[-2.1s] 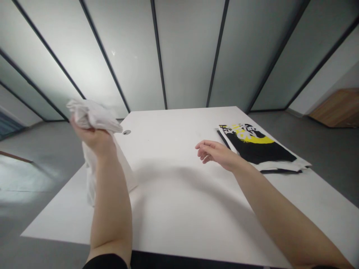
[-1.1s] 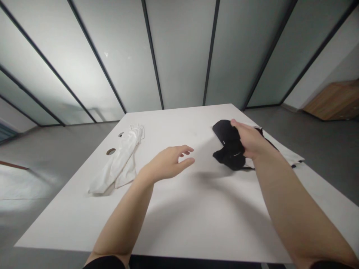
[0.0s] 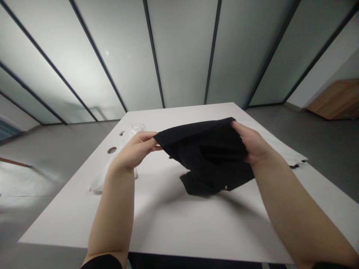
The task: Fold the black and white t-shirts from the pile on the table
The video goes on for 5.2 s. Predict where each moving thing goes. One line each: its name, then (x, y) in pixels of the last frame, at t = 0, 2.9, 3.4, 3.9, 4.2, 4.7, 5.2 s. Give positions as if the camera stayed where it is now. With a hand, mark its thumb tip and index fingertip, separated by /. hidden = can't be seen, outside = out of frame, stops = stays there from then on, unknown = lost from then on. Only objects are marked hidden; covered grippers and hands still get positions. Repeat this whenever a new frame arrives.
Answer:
black t-shirt with yellow and white print: (206, 155) (123, 149) stops
white t-shirt: (275, 146) (250, 137) (252, 138) (254, 138) (252, 141) (214, 158) (180, 152)
left hand: (165, 138)/(163, 143) (150, 149)/(147, 141) (170, 160)/(168, 149) (179, 167)/(178, 156) (182, 164)/(181, 151) (181, 138)/(181, 146) unknown
right hand: (226, 121)/(217, 128) (234, 155)/(236, 149) unknown

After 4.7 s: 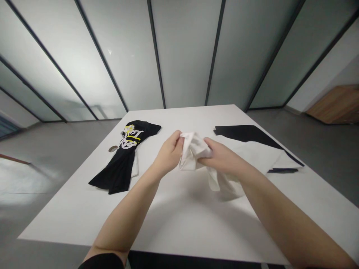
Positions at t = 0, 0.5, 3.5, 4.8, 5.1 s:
white t-shirt: (216, 158) (183, 152) (137, 151) (131, 150) (132, 151)
plain black t-shirt: (247, 134) (247, 134) (247, 134) (254, 143) (254, 142)
right hand: (198, 160)/(197, 150) (213, 140)/(210, 138) (198, 153)/(190, 151) (235, 160)/(237, 158) (236, 161)/(238, 160)

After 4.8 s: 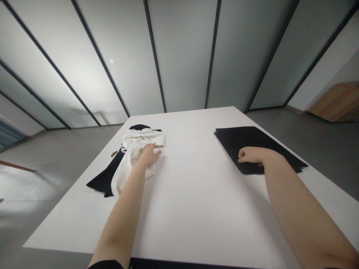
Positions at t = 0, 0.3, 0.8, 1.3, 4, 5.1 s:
plain black t-shirt: (255, 144) (256, 144) (247, 149) (200, 150) (143, 155) (137, 153)
black Nike t-shirt: hidden hidden (249, 174) (249, 174) (207, 173) (203, 148)
left hand: (159, 152)/(156, 144) (170, 157)/(168, 153) (205, 172)/(202, 156) (183, 140)/(184, 143) (145, 147)/(138, 142) (186, 164)/(183, 164)
right hand: (238, 163)/(240, 160) (238, 163)/(240, 163) (220, 136)/(224, 141) (209, 159)/(208, 154) (191, 185)/(186, 164) (213, 152)/(214, 152)

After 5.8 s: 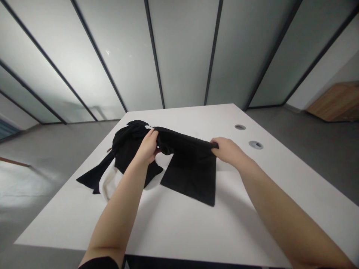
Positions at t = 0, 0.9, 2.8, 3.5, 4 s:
black t-shirt with yellow and white print: (95, 174) (95, 174) (95, 174) (95, 174) (86, 170)
white t-shirt: (109, 182) (109, 182) (109, 182) (109, 182) (95, 191)
black Nike t-shirt: (190, 163) (194, 172) (143, 163) (131, 163) (120, 160)
left hand: (160, 129)/(162, 133) (168, 146)/(173, 143) (156, 144)/(150, 140) (150, 169)/(159, 159) (148, 164)/(152, 158)
right hand: (214, 150)/(210, 149) (216, 162)/(212, 149) (185, 166)/(179, 164) (173, 192)/(165, 193) (177, 179)/(171, 181)

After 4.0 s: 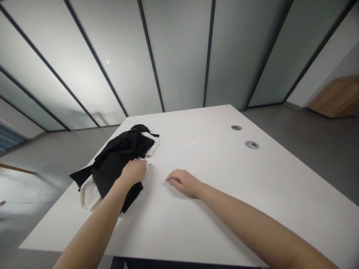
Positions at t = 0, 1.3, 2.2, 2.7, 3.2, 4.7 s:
black Nike t-shirt: (117, 164) (116, 174) (116, 174) (116, 174) (115, 170) (147, 167)
left hand: (143, 168)/(148, 162) (178, 162)/(173, 152) (177, 162)/(174, 152) (177, 162)/(173, 152) (145, 144)/(144, 146) (169, 157)/(163, 151)
right hand: (170, 181)/(165, 183) (188, 161)/(189, 152) stops

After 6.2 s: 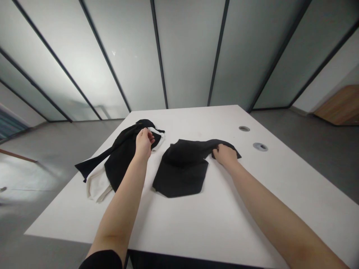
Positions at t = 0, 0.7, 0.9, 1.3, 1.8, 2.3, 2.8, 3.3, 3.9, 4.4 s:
black Nike t-shirt: (186, 164) (184, 151) (184, 154) (185, 155) (187, 147) (191, 152) (187, 159) (191, 157) (207, 173) (199, 176)
left hand: (149, 126)/(150, 133) (196, 165)/(182, 153) (189, 162)/(182, 155) (170, 143)/(171, 148) (201, 166)/(190, 163) (169, 134)/(171, 138) (163, 145)/(157, 142) (159, 148)/(162, 146) (177, 173)/(169, 177) (173, 154)/(174, 147)
right hand: (215, 150)/(216, 150) (195, 160)/(197, 157) (195, 161)/(194, 161) (207, 151)/(206, 153) (203, 152)/(200, 150) (217, 150)/(214, 145) (195, 157)/(196, 152) (215, 149)/(216, 144) (225, 152)/(232, 159) (194, 158)/(194, 148)

